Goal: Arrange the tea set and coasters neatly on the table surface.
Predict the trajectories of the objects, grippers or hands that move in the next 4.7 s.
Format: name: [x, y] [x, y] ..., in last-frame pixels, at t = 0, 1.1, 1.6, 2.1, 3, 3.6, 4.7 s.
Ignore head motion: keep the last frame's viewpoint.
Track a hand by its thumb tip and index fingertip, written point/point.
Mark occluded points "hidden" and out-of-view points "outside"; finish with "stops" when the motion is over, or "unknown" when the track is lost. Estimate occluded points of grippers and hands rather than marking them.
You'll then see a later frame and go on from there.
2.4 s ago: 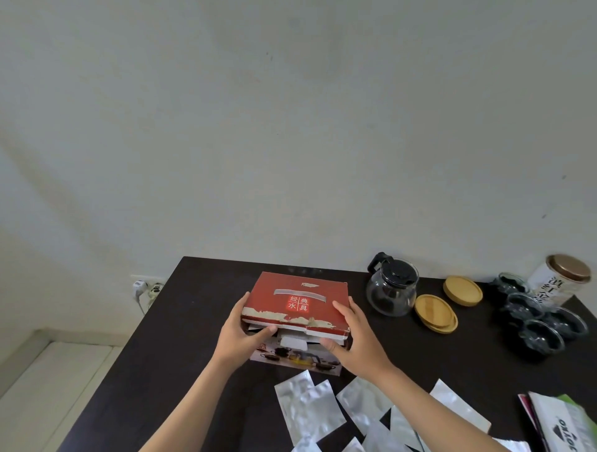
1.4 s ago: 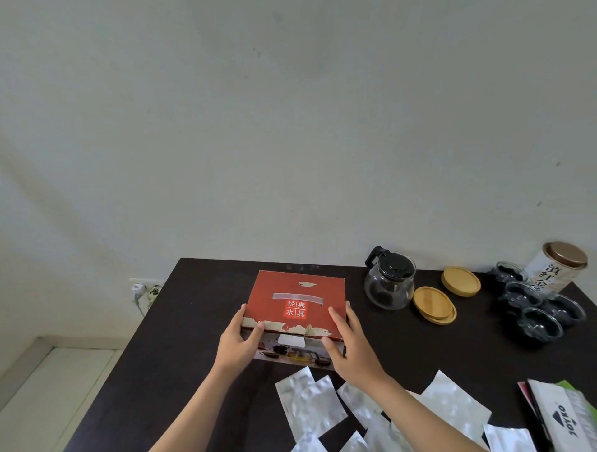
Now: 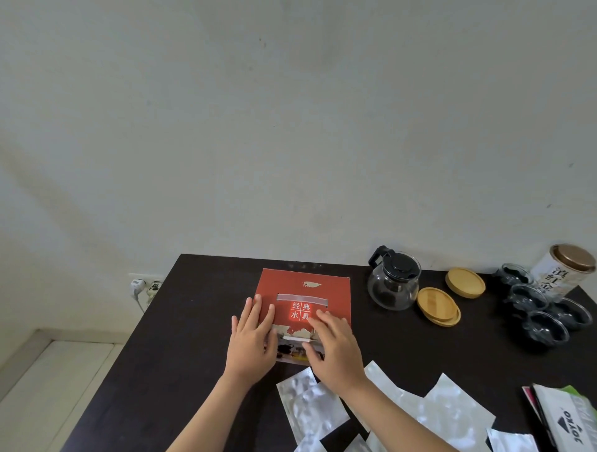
red tea set box: [303, 312] [313, 272] [316, 263] stops
round wooden coaster: [437, 304] [437, 304] [437, 304] [437, 304] [438, 303] [480, 311] [489, 310]
round wooden coaster: [465, 281] [465, 281] [465, 281] [465, 281] [465, 281] [465, 281] [447, 277]
left hand: [275, 329]/[271, 303] [301, 284]/[288, 263] [304, 278]/[293, 254] [379, 337]/[348, 314] [383, 329]/[326, 318] stops
right hand: [304, 343]/[311, 319] [322, 288]/[345, 262] [329, 280]/[359, 253] [414, 313]/[417, 301] [425, 324]/[429, 290] [470, 337]/[468, 297] [437, 288]/[453, 267]

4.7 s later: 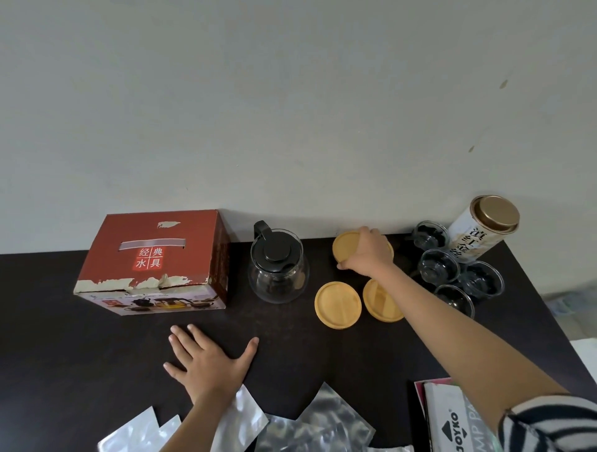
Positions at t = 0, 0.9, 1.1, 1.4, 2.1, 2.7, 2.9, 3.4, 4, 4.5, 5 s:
round wooden coaster: [351, 248] [326, 260] stops
glass cup with black handle: [429, 237] [421, 234] [420, 233] [421, 231] [332, 243] [328, 250] stops
glass cup with black handle: [437, 267] [437, 267] [437, 267] [437, 267] [437, 267] [437, 267] [437, 267] [431, 264] [374, 245] stops
right hand: [336, 265]/[359, 233] [403, 231]/[428, 221] [407, 234]/[433, 226] [408, 236]/[426, 231] [317, 240]/[342, 225] [328, 251]/[346, 227] [386, 259]/[408, 240] [418, 272]/[436, 254] [366, 255]/[375, 223] [391, 284]/[410, 259] [430, 304]/[467, 307]

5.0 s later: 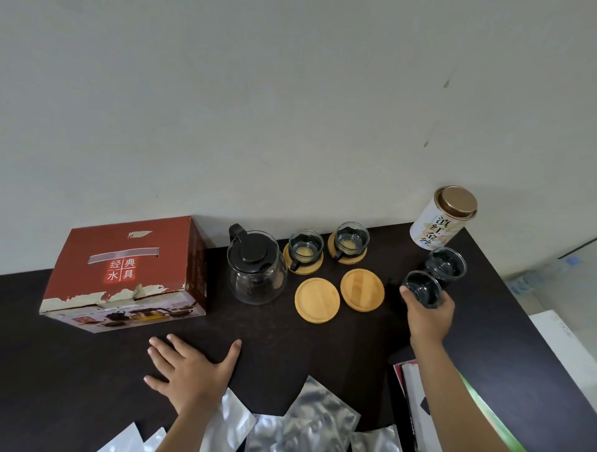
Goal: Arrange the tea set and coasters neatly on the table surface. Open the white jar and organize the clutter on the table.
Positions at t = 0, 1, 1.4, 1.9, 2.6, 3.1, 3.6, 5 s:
glass cup with black handle: [422, 289] [320, 294] stops
glass cup with black handle: [446, 265] [446, 265] [446, 265] [443, 262] [383, 276] [367, 284] [368, 287] [367, 282]
gold jar lid: [457, 201] [457, 201] [457, 201] [457, 201] [457, 201] [457, 201] [457, 201] [481, 203]
left hand: [241, 340]/[171, 338] [240, 339]/[170, 338] [240, 340]/[170, 339] [241, 340]/[168, 338] [240, 340]/[168, 339] [237, 341]/[166, 339] [246, 343]/[212, 329] [456, 233]/[425, 205]
right hand: [401, 289]/[434, 289] [314, 314]/[331, 276] [395, 278]/[415, 271] [426, 259]/[458, 260] [369, 283]/[390, 268] [350, 293]/[379, 271] [363, 305]/[391, 287] [474, 203]/[498, 188]

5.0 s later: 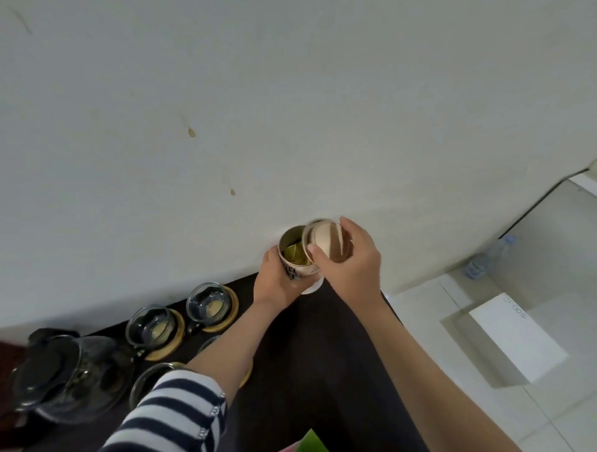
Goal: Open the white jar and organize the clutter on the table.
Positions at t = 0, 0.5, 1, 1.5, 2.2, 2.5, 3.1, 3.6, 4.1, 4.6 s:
white tea jar: [300, 258] [276, 268] [269, 269] stops
gold jar lid: [326, 241] [292, 335] stops
left hand: [319, 275]/[288, 245] [290, 286]/[263, 252] [285, 290]/[257, 253] [232, 376]/[183, 334] outside outside outside outside outside outside
right hand: [312, 247]/[342, 220] [280, 347]/[297, 310] [274, 345]/[292, 308] [243, 433]/[262, 382] outside outside outside outside outside outside

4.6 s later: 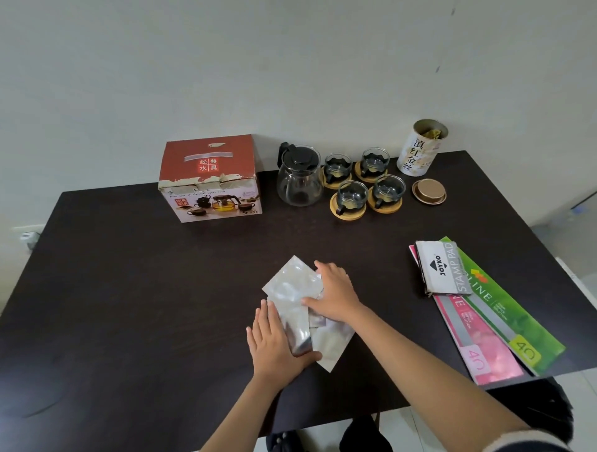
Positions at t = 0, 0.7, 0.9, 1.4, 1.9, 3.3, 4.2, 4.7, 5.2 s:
silver foil packets: [304, 309] [304, 312] [302, 320] [299, 324] [389, 330] [588, 391] hidden hidden hidden
green flat pack: [506, 308] [506, 308] [506, 308] [506, 308] [506, 308] [506, 308] [506, 308] [506, 308] [494, 307]
pink flat pack: [474, 334] [474, 334] [474, 334] [474, 334] [474, 334] [474, 334] [474, 334] [474, 334] [459, 340]
left hand: [324, 348]/[266, 299] [296, 313]/[273, 273] [302, 327]/[281, 300] [297, 341]/[285, 321] [412, 353]/[398, 326] [583, 397]/[548, 354] outside [536, 342]/[526, 330] [470, 308]/[414, 269]
right hand: [300, 297]/[316, 260] [314, 338]/[345, 331] [298, 329]/[324, 325] [297, 333]/[325, 310] [418, 346]/[445, 328] outside outside [582, 336]/[576, 329] [484, 304]/[495, 288]

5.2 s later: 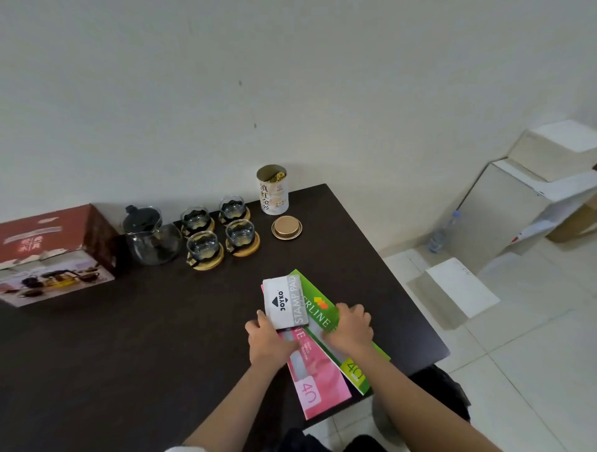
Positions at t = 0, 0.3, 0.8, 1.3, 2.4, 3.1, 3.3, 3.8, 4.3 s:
green flat pack: [334, 331] [331, 343] [309, 352] [309, 356] [306, 350] [310, 356] stops
pink flat pack: [312, 371] [307, 375] hidden hidden [273, 319] hidden hidden hidden hidden
left hand: [303, 339]/[258, 310] [304, 336]/[275, 311] [290, 342]/[276, 311] [292, 342]/[273, 322] [316, 417]/[299, 369] [283, 313]/[257, 307] [281, 309]/[268, 301] [272, 308]/[265, 300] [272, 309]/[273, 307]
right hand: [320, 331]/[334, 312] [310, 336]/[329, 312] [303, 341]/[318, 324] [307, 339]/[314, 321] [337, 413]/[332, 369] [299, 307]/[311, 289] [297, 301]/[305, 293] [300, 301]/[308, 286] [299, 302]/[299, 302]

